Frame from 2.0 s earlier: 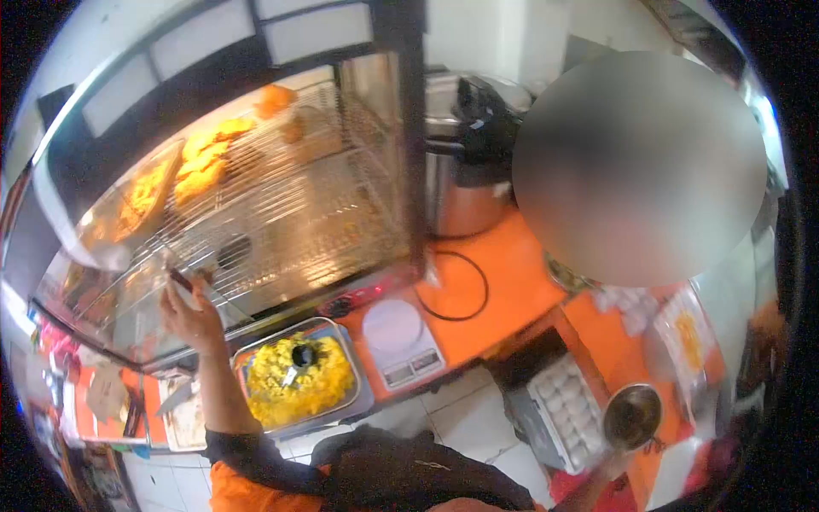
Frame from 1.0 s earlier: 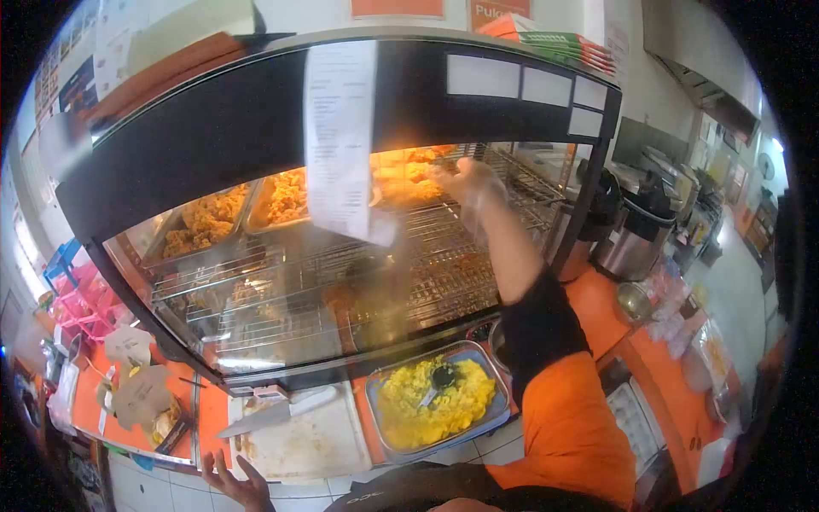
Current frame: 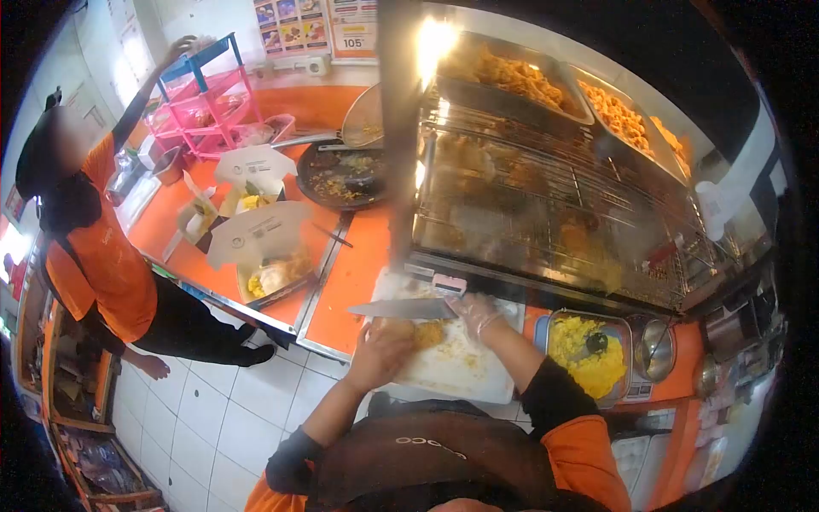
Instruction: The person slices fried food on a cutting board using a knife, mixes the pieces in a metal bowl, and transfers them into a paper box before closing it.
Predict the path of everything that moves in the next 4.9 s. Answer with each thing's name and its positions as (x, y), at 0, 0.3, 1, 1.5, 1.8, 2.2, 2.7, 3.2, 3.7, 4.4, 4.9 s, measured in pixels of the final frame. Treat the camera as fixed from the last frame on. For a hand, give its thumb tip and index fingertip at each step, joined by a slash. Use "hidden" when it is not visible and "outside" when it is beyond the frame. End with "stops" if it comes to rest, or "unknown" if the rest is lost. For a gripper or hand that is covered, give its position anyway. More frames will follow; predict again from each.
white-handled knife: (422, 308) (427, 322) (444, 335) (419, 349) (454, 333) (442, 323) (437, 330) (418, 336) (429, 346) (439, 304) (439, 304)
left hand: (399, 355)/(404, 338) (357, 282)/(335, 256) (376, 297)/(347, 271) (373, 306)/(341, 281) (396, 343)/(388, 303) (414, 338)/(401, 308) (378, 309)/(380, 284) (356, 318)/(367, 292) (350, 335)/(360, 308) (394, 367)/(391, 349) (329, 364)/(325, 354)
right hand: (459, 316)/(454, 302) (451, 328)/(464, 323) (447, 347)/(462, 343) (430, 357)/(445, 360) (475, 348)/(494, 359) (463, 343)/(480, 356) (449, 350)/(453, 348) (436, 359)/(445, 358) (449, 360)/(456, 362) (412, 343)/(432, 309) (409, 333)/(411, 325)

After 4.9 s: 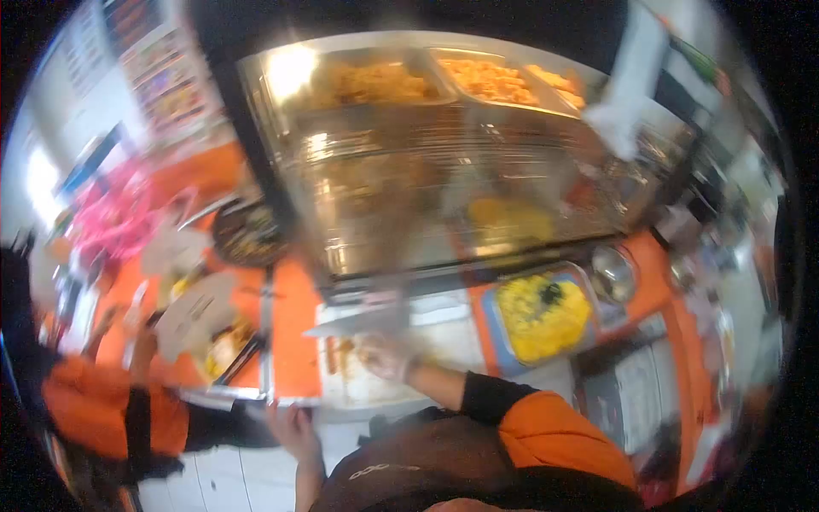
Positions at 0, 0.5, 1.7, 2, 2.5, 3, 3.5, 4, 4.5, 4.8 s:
fried chicken: (371, 352) hidden (611, 281) stops
paper takeaway box: hidden hidden hidden hidden hidden (730, 81) (728, 74) (754, 220) (663, 265) (657, 262)
sliding glass door with red handle: (435, 173) (435, 173) (427, 164) (460, 152) (589, 165) stops
left hand: (303, 413)/(295, 406) (329, 399)/(322, 391) (354, 392)/(351, 388) (422, 388)/(420, 377) (484, 373)/(490, 365) (453, 312)/(443, 284) unknown
right hand: (363, 358)/(363, 350) (624, 257)/(629, 248) (600, 220)/(593, 202) (614, 215)/(611, 206) (511, 387)/(491, 360) unknown

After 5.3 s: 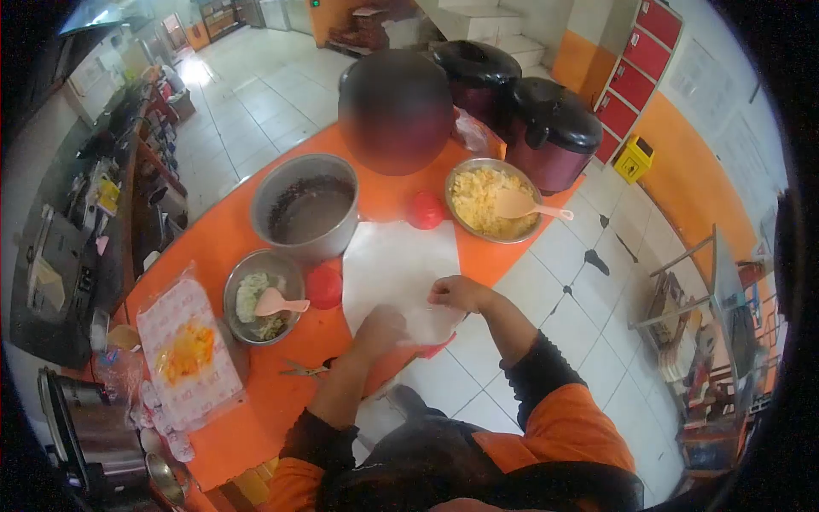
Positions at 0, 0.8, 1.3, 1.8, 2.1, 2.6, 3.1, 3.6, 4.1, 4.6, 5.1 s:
white paper sheet: (402, 282) (403, 280) (402, 280) (385, 394) (246, 483) outside outside outside outside outside outside
left hand: (405, 337)/(402, 326) (421, 348)/(404, 342) (425, 351)/(411, 339) (345, 414)/(352, 405) (177, 481)/(183, 462) outside outside outside outside outside outside
right hand: (430, 304)/(433, 301) (437, 303)/(436, 301) (435, 307)/(440, 307) (415, 344)/(398, 312) (283, 493)/(257, 471) outside outside outside outside outside outside

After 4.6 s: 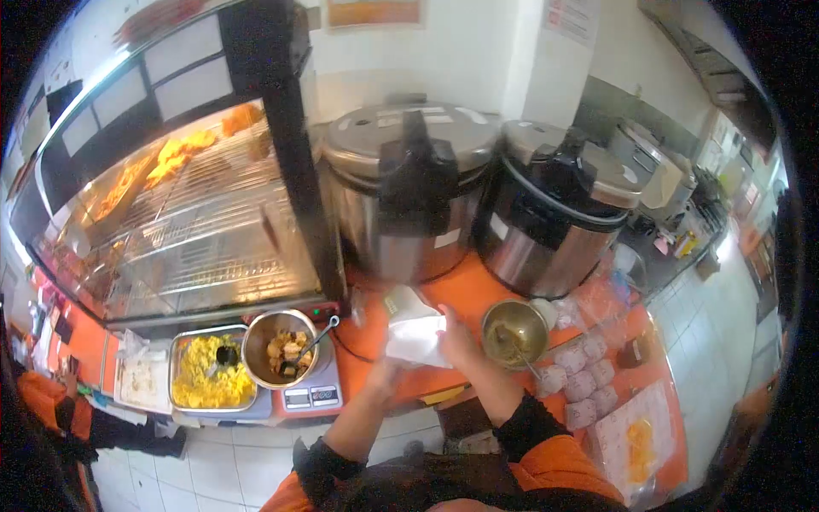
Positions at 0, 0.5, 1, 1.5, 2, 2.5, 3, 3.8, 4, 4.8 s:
steel mixing bowl: (280, 348) (280, 348) (280, 348) (280, 348) (280, 348) (280, 348) (279, 344) (111, 405) (99, 426) (70, 405)
fried chicken: (288, 353) (288, 353) (288, 353) (288, 353) (288, 353) (288, 353) (278, 356) (116, 406) (103, 426) (74, 404)
paper takeaway box: (412, 323) (319, 390) (161, 439) (126, 399) (97, 353) stops
white paper sheet: (417, 339) (320, 436) (183, 466) (141, 418) (101, 361) hidden hidden (81, 358) stops
black spoon: (307, 348) (307, 348) (307, 348) (304, 352) (301, 356) (298, 360) (263, 364) (121, 402) (117, 438) hidden
left hand: (407, 347)/(404, 321) (306, 467)/(291, 410) (175, 478)/(163, 461) (130, 429)/(129, 423) (84, 348)/(83, 346) (186, 365)/(197, 359) (255, 358)/(256, 352) (112, 422)/(113, 418) (106, 442)/(106, 440) (77, 423)/(76, 424)
right hand: (433, 335)/(442, 310) (329, 444)/(324, 429) (195, 477)/(192, 471) (123, 426)/(114, 421) (182, 350)/(184, 348) (304, 344)/(314, 319) (259, 371)/(267, 372) (123, 421)/(128, 418) (114, 444)/(119, 444) (74, 410)/(77, 410)

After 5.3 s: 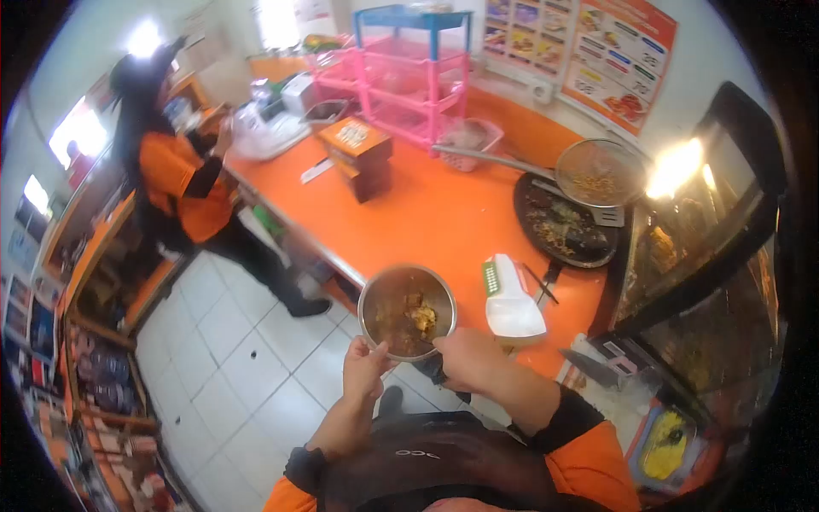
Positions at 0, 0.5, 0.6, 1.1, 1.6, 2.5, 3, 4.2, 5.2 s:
steel mixing bowl: (407, 312) (483, 266) (501, 267) (524, 303) (530, 301) (528, 300) (530, 304) (490, 255) (479, 195)
fried chicken: (415, 320) (479, 284) (494, 285) (504, 316) (512, 343) (503, 338) stops
paper takeaway box: (512, 303) (512, 303) (512, 303) (512, 303) (512, 303) (512, 303) (512, 303) (512, 303) (509, 326)
black spoon: hidden (500, 294) (511, 304) (535, 340) (544, 326) (530, 333) (515, 353) (532, 326) (509, 203)
left hand: (385, 342)/(379, 339) (447, 286)/(445, 281) (464, 284)/(462, 279) (484, 315)/(485, 310) (483, 314)/(487, 307) (481, 315)/(486, 298) (481, 317)/(484, 297) (460, 279)/(454, 279) (488, 310)/(497, 297)
right hand: (452, 356)/(455, 360) (521, 318)/(521, 317) (533, 333)/(532, 331) (553, 367)/(549, 356) (554, 356)/(554, 342) (556, 341)/(552, 334) (547, 373)/(543, 367) (555, 363)/(553, 354) (547, 312)/(542, 292)

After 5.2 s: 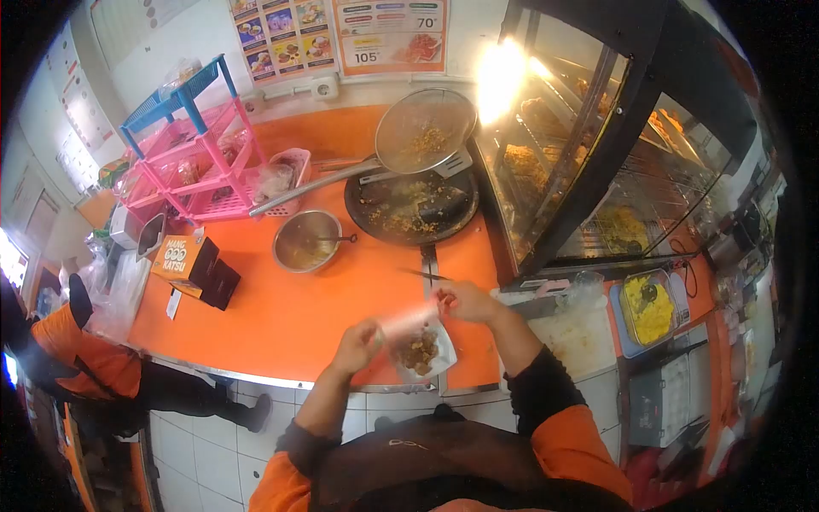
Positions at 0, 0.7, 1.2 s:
paper takeaway box: (416, 342) (432, 332) (240, 317)
left hand: (386, 342)/(387, 324) (455, 356)/(437, 315) (261, 313)/(236, 302)
right hand: (440, 311)/(422, 297) (446, 349)/(451, 344) (536, 318)/(547, 307)

